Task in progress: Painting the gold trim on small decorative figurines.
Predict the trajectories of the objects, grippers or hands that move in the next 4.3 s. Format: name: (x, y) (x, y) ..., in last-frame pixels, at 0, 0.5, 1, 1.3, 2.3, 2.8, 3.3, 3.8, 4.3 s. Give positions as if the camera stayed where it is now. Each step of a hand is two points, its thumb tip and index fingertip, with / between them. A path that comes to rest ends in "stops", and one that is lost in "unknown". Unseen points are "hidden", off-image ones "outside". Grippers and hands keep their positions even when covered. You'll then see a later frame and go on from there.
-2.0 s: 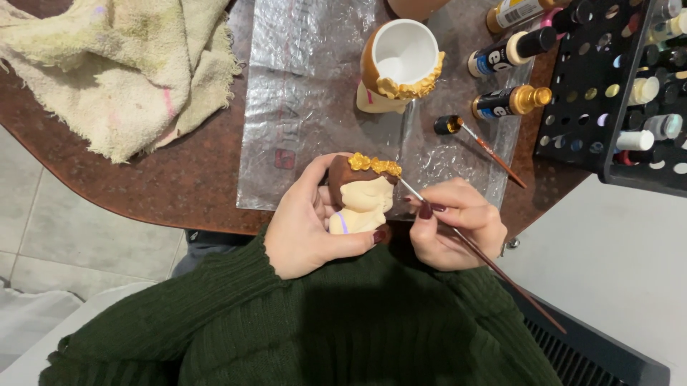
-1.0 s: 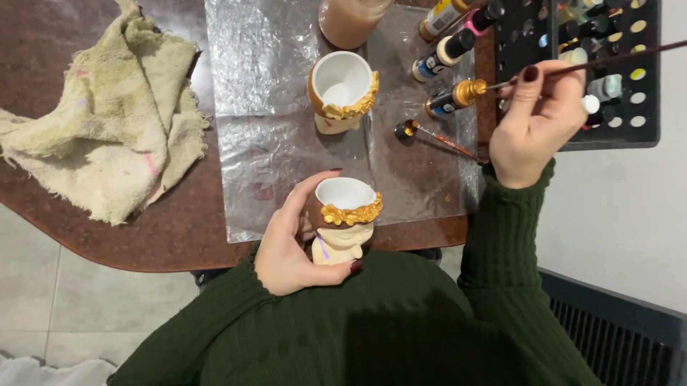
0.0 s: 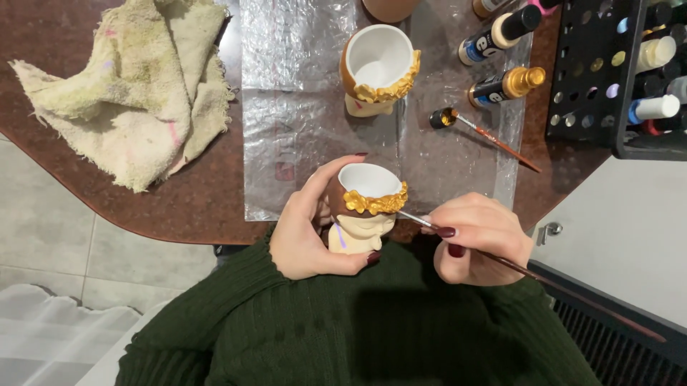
long thin dark red paintbrush: (526, 272) (525, 272) (527, 270) (537, 262) (536, 260) (539, 257) (540, 271) (536, 265) (529, 272)
left hand: (370, 258)/(362, 158) (369, 259)/(361, 158) (370, 258)/(361, 158) (370, 257)/(363, 160) (371, 258)/(362, 160) (371, 259)/(362, 160) (371, 248)/(344, 160) stops
right hand: (444, 234)/(453, 227) (444, 236)/(453, 229) (448, 233)/(459, 229) (454, 230)/(465, 221) (456, 230)/(466, 222) (459, 227)/(466, 218) (472, 233)/(485, 230) (462, 234)/(472, 232) (447, 236)/(456, 228)

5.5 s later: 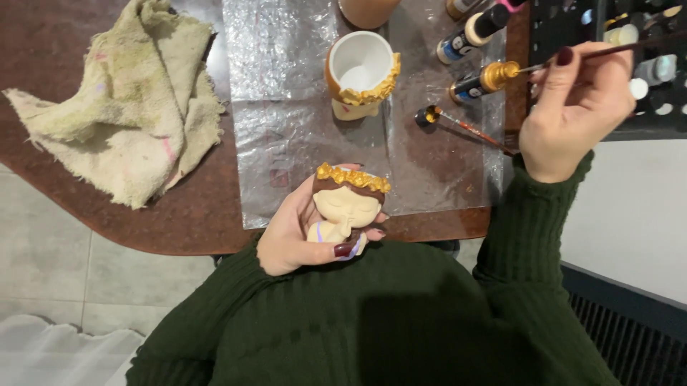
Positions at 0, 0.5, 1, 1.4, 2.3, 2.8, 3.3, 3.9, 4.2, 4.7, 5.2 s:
long thin dark red paintbrush: (612, 50) (528, 166) (514, 176) (513, 183) (518, 183) (520, 172) (520, 167) (522, 176) (521, 177) (523, 180) (486, 246)
left hand: (336, 249)/(357, 168) (342, 246)/(363, 173) (352, 248)/(360, 169) (351, 249)/(360, 169) (355, 252)/(362, 168) (355, 252)/(363, 169) (354, 254)/(363, 169) (358, 261)/(365, 172) (357, 262)/(365, 173) (358, 262)/(365, 173) (364, 240)/(319, 157)
right hand: (568, 49)/(563, 62) (455, 173)/(454, 163) (431, 183)/(432, 171) (427, 186)/(431, 174) (437, 186)/(441, 175) (440, 180)/(441, 168) (441, 173)/(442, 163) (444, 184)/(443, 175) (443, 186)/(442, 176) (443, 186)/(444, 178) (455, 229)/(462, 222)

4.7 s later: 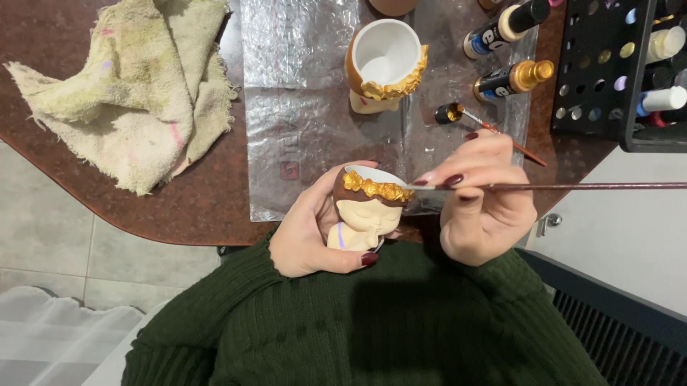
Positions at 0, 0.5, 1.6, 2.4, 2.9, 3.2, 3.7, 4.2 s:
girl figurine pot with dark brown hair and gold flower crown: (368, 210) (353, 199) (351, 194) (354, 195) stops
long thin dark red paintbrush: (550, 187) (504, 254) (495, 276) (529, 228) (534, 240) (532, 245) (534, 235) (534, 228)
left hand: (364, 260)/(375, 167) (370, 237)/(329, 149) (368, 228)/(326, 144) (370, 229)/(329, 146) (369, 232)/(334, 153) stops
right hand: (462, 188)/(463, 178) (473, 234)/(478, 226) (416, 227)/(427, 224) (448, 214)/(452, 195) (458, 220)/(464, 203) (446, 220)/(455, 207) (442, 219)/(445, 210) (445, 221)/(448, 201)

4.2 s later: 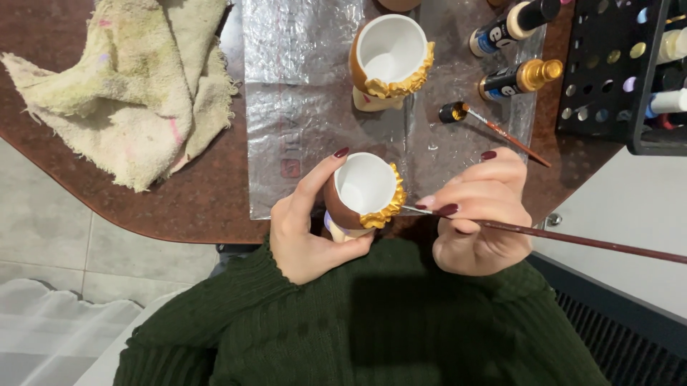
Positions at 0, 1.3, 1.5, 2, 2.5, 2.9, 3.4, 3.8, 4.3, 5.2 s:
girl figurine pot with dark brown hair and gold flower crown: (362, 196) (365, 225) (372, 218) (377, 227) (387, 233) stops
long thin dark red paintbrush: (545, 234) (674, 52) (668, 58) (612, 204) (575, 250) (555, 275) (545, 276) (547, 273) (530, 267) (562, 263)
left hand: (372, 230)/(339, 152) (346, 277)/(384, 174) (355, 264)/(391, 175) (353, 273)/(398, 185) (371, 288)/(401, 190) stops
right hand: (452, 223)/(454, 202) (619, 43)/(606, 58) (617, 46)/(608, 56) (576, 189)/(562, 189) (536, 248)/(529, 219) (491, 260)/(506, 246) (463, 244)/(492, 245) (467, 246)/(492, 242) (464, 242)/(498, 245) (465, 235)/(491, 232)

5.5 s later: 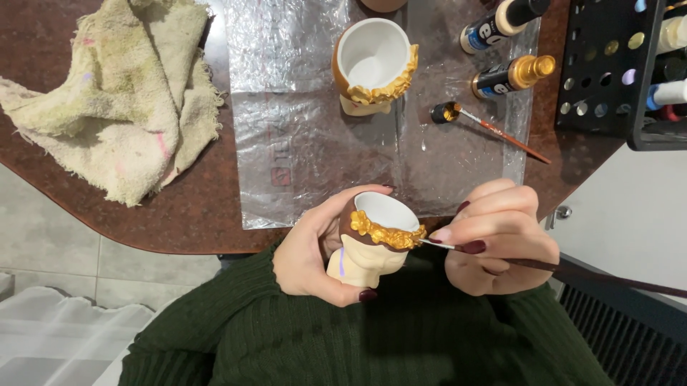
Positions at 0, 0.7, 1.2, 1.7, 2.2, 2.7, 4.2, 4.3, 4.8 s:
girl figurine pot with dark brown hair and gold flower crown: (376, 240) (373, 237) (372, 237) (370, 237) (369, 234) (353, 210) (349, 193) stops
long thin dark red paintbrush: (552, 268) (547, 270) (547, 289) (540, 295) (537, 291) (653, 46) (471, 252) stops
left hand: (363, 296)/(386, 191) (363, 294)/(386, 188) (361, 295)/(384, 189) (356, 293)/(382, 189) (356, 290)/(383, 188) (339, 251)/(370, 183) (357, 228)/(359, 165) stops
right hand: (457, 242)/(490, 246) (445, 242)/(476, 237) (454, 252)/(477, 252) (466, 261)/(487, 260) (444, 241)/(475, 255) (641, 42)/(635, 51) (411, 198)/(414, 194) (409, 198)/(415, 193) (401, 200)/(413, 193)

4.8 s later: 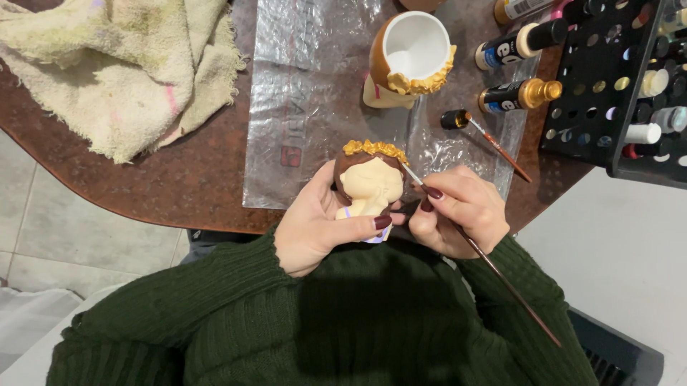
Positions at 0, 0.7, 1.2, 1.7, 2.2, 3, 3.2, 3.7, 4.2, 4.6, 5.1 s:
girl figurine pot with dark brown hair and gold flower crown: (369, 190) (371, 190) (370, 191) (371, 191) (370, 192) (378, 207) (380, 211) stops
long thin dark red paintbrush: (481, 253) (483, 253) (482, 252) (489, 254) (492, 255) (568, 228) (563, 251) (515, 278) (517, 275) stops
left hand: (374, 225)/(376, 163) (376, 227)/(377, 165) (375, 226)/(377, 165) (376, 229)/(378, 167) (378, 229)/(379, 166) (371, 244)/(389, 185) (367, 251)/(393, 185) (370, 252)/(391, 183) (365, 257)/(385, 188) (366, 255)/(383, 181) (364, 257)/(387, 187)
right hand: (416, 203)/(439, 195) (417, 201)/(442, 193) (420, 202)/(443, 195) (420, 205)/(447, 196) (420, 206)/(446, 196) (501, 204)/(519, 193) (484, 218)/(508, 204) (434, 233)/(464, 229) (436, 229)/(463, 225) stops

